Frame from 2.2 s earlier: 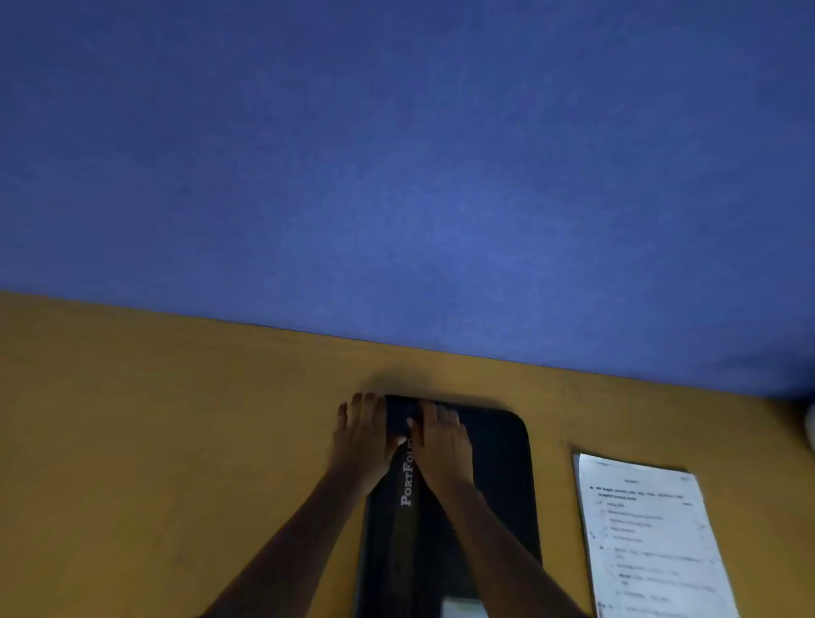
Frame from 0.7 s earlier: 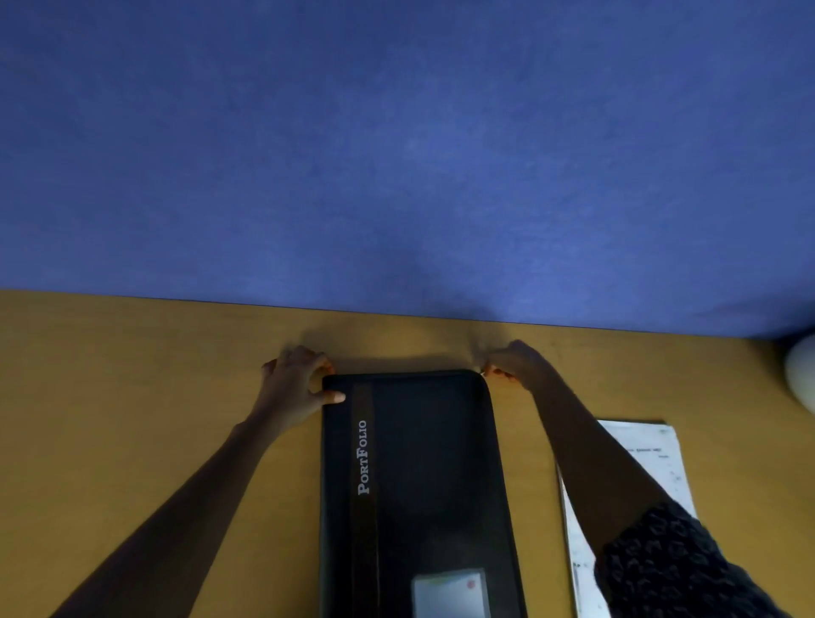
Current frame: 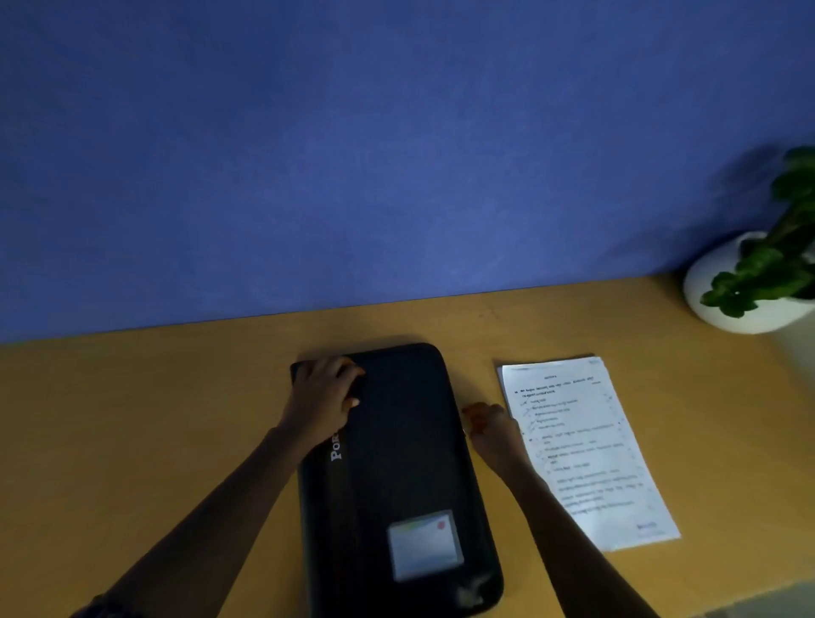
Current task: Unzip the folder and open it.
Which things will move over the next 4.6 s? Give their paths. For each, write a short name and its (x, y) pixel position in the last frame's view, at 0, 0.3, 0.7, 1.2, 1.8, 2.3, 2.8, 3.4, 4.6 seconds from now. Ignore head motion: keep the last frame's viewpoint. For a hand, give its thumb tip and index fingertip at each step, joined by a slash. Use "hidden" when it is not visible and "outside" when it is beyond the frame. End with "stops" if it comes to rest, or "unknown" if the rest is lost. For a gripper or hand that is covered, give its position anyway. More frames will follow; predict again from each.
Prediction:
black zippered portfolio folder: (390, 478) (384, 485) (378, 477) (383, 474) (388, 486) (387, 481) (387, 479) (386, 484) (369, 525)
left hand: (356, 400)/(359, 369) (434, 449)/(457, 406) (438, 454)/(462, 412) (460, 497)/(467, 445) outside outside outside outside outside
right hand: (480, 434)/(467, 420) (477, 436)/(465, 428) (478, 442)/(474, 428) (500, 548)/(503, 540) outside (511, 613)/outside (500, 594)/(502, 603) (497, 598)/(496, 612) outside

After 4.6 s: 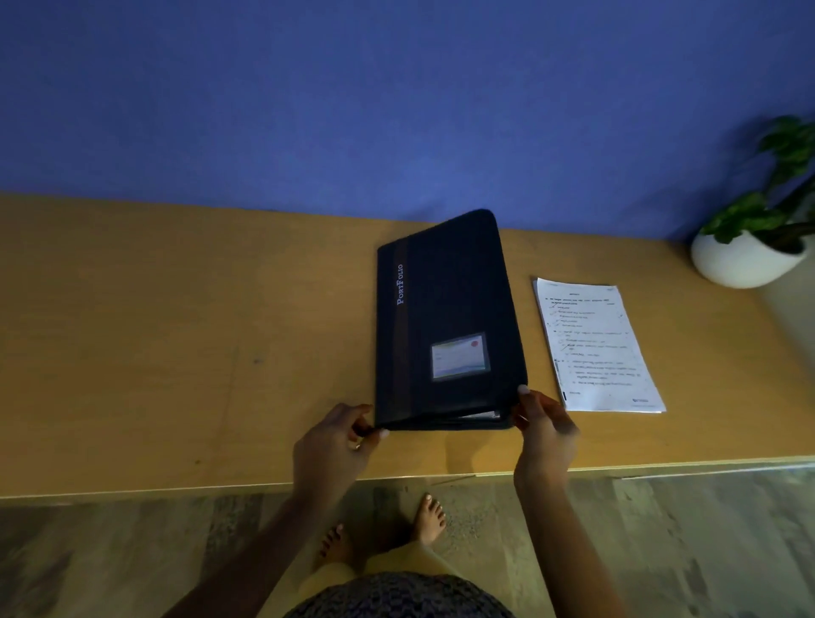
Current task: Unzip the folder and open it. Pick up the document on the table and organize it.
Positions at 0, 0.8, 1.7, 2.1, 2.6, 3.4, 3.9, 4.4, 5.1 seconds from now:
black zippered portfolio folder: (446, 326) (367, 339) (370, 342) (373, 336) stops
stack of printed white papers: (596, 344) (596, 344) (596, 344) (596, 344) (594, 347) (601, 332) (620, 311) (617, 317) (587, 318)
left hand: (386, 433)/(370, 413) (282, 410)/(283, 424) (272, 418)/(264, 443) (429, 368)/(427, 379) (571, 362)/(557, 358) (573, 342)/(565, 335) (579, 326)/(566, 302) (571, 313)/(564, 298) (544, 336)/(537, 338)
right hand: (522, 391)/(523, 395) (407, 414)/(411, 392) (489, 422)/(485, 407) (603, 390)/(613, 380) (623, 372)/(647, 365) (638, 354)/(643, 347) (654, 328)/(661, 309) (662, 335)/(660, 329) (681, 335)/(654, 332)

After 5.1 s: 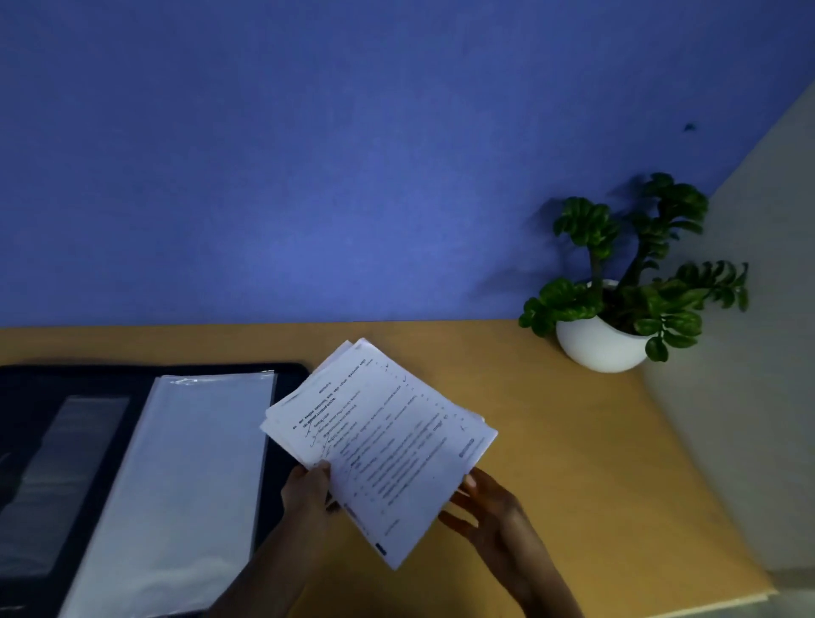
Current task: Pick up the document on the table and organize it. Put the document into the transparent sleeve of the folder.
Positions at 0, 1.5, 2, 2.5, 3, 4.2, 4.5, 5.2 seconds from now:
black zippered portfolio folder: (112, 487) (112, 487) (112, 487) (112, 487) (112, 487) (95, 498) (86, 492) (46, 501)
stack of printed white papers: (379, 443) (447, 417) (430, 444) (427, 438) (405, 449) (426, 436) (381, 448) (285, 498)
left hand: (330, 471)/(331, 470) (364, 434)/(366, 411) (347, 447)/(348, 431) (338, 430)/(344, 414) (321, 435)/(324, 424) (282, 493)/(287, 461) (257, 543)/(269, 501) outside
right hand: (452, 478)/(442, 465) (519, 434)/(513, 437) (487, 457)/(485, 439) (494, 455)/(484, 449) (463, 451)/(449, 448) (459, 470)/(452, 469) (415, 488)/(412, 485) (303, 557)/(315, 544)

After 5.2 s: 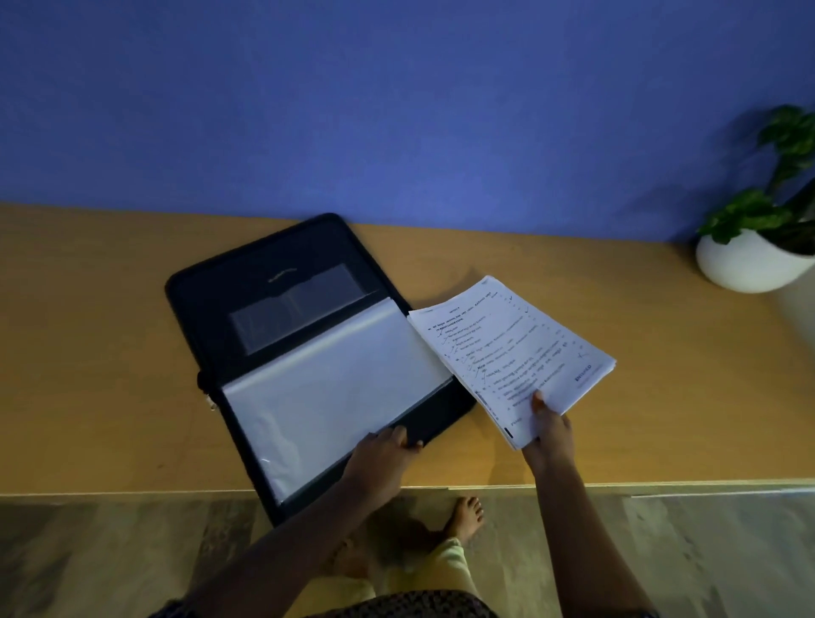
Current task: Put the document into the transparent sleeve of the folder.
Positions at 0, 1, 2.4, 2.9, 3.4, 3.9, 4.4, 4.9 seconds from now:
black zippered portfolio folder: (308, 344) (317, 330) stops
stack of printed white papers: (509, 354) (544, 394) (535, 394) (536, 385) (493, 369) (496, 380) (488, 363) (480, 371)
left hand: (398, 464)/(419, 434) (412, 406)/(382, 389) (397, 370)/(384, 368) (390, 402)/(379, 379) (400, 411)/(386, 381) (387, 386)/(382, 370) (390, 398)/(387, 368) (399, 402)/(392, 363)
right hand: (534, 394)/(534, 389) (565, 442)/(568, 438) (559, 434)/(558, 426) (563, 425)/(559, 416) (529, 403)/(521, 402) (537, 414)/(529, 413) (525, 398)/(519, 395) (517, 408)/(511, 409)

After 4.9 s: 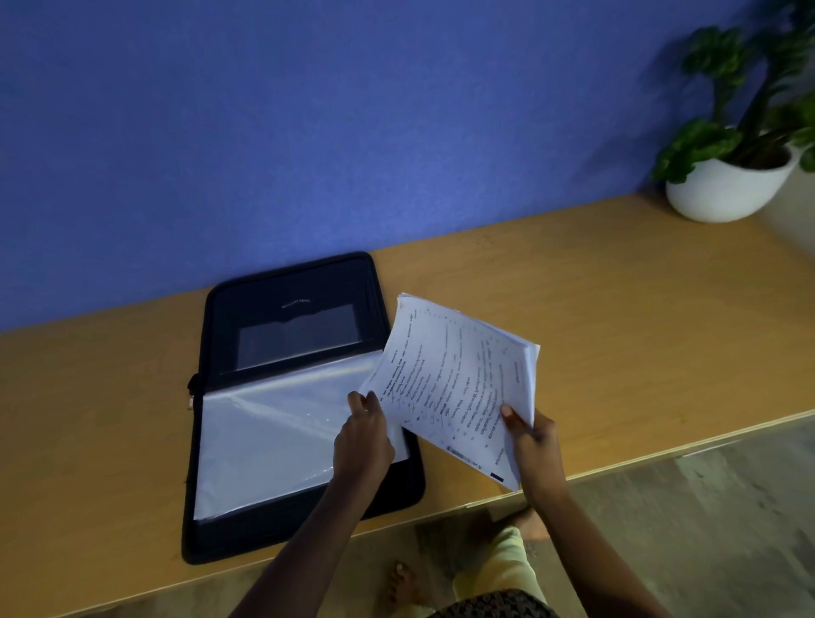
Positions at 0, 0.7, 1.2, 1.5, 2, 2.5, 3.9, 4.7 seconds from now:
stack of printed white papers: (456, 382) (458, 421) (454, 403) (453, 395) (453, 399) (435, 403) (288, 433) (269, 443)
left hand: (386, 434)/(371, 396) (383, 390)/(368, 387) (360, 348)/(364, 352) (363, 342)/(366, 346) (376, 442)/(365, 447) (401, 450)/(389, 439) (390, 453)/(385, 455) (367, 484)/(367, 482)
right hand: (502, 411)/(497, 413) (508, 446)/(500, 445) (514, 408)/(505, 415) (507, 394)/(498, 397) (507, 401)/(496, 401) (489, 407)/(481, 406) (385, 425)/(377, 432) (382, 464)/(380, 465)

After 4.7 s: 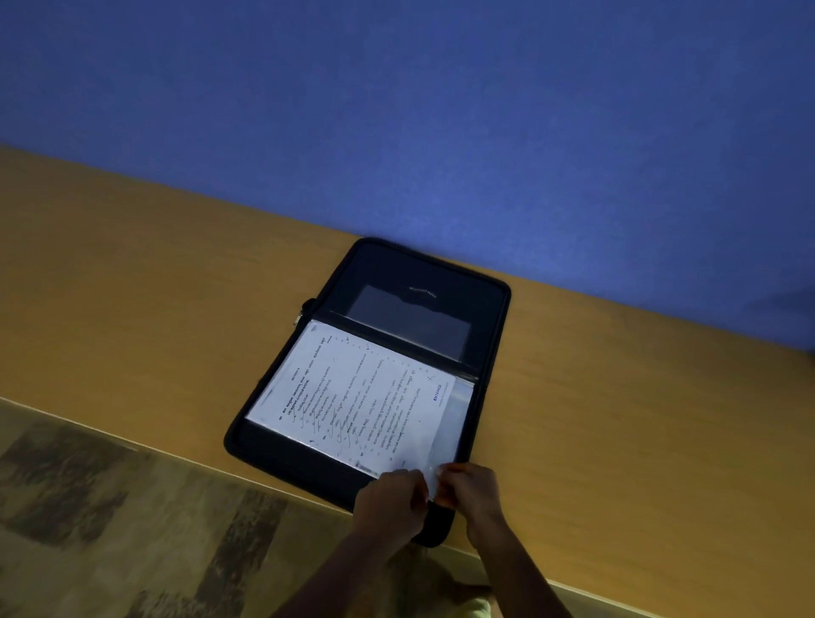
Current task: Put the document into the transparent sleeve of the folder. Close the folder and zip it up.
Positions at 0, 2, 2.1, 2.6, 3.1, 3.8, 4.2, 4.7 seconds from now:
black zippered portfolio folder: (390, 359) (450, 389) (448, 389) (450, 373) (458, 371) (540, 389) (534, 399) (536, 399)
stack of printed white papers: (355, 400) (492, 441) (495, 435) (513, 397) (512, 399) hidden hidden hidden
left hand: (423, 488)/(423, 487) (417, 470)/(415, 498) (379, 444)/(382, 465) (333, 396)/(325, 401) (371, 397)/(365, 397) (429, 466)/(437, 442) (426, 461)/(437, 446) (421, 465)/(436, 455)
right hand: (439, 477)/(437, 477) (549, 512)/(551, 503) (560, 504)/(560, 495) (584, 441)/(592, 441) (586, 449)/(602, 445) (621, 462)/(596, 446) (607, 500)/(604, 501) (435, 477)/(430, 474)

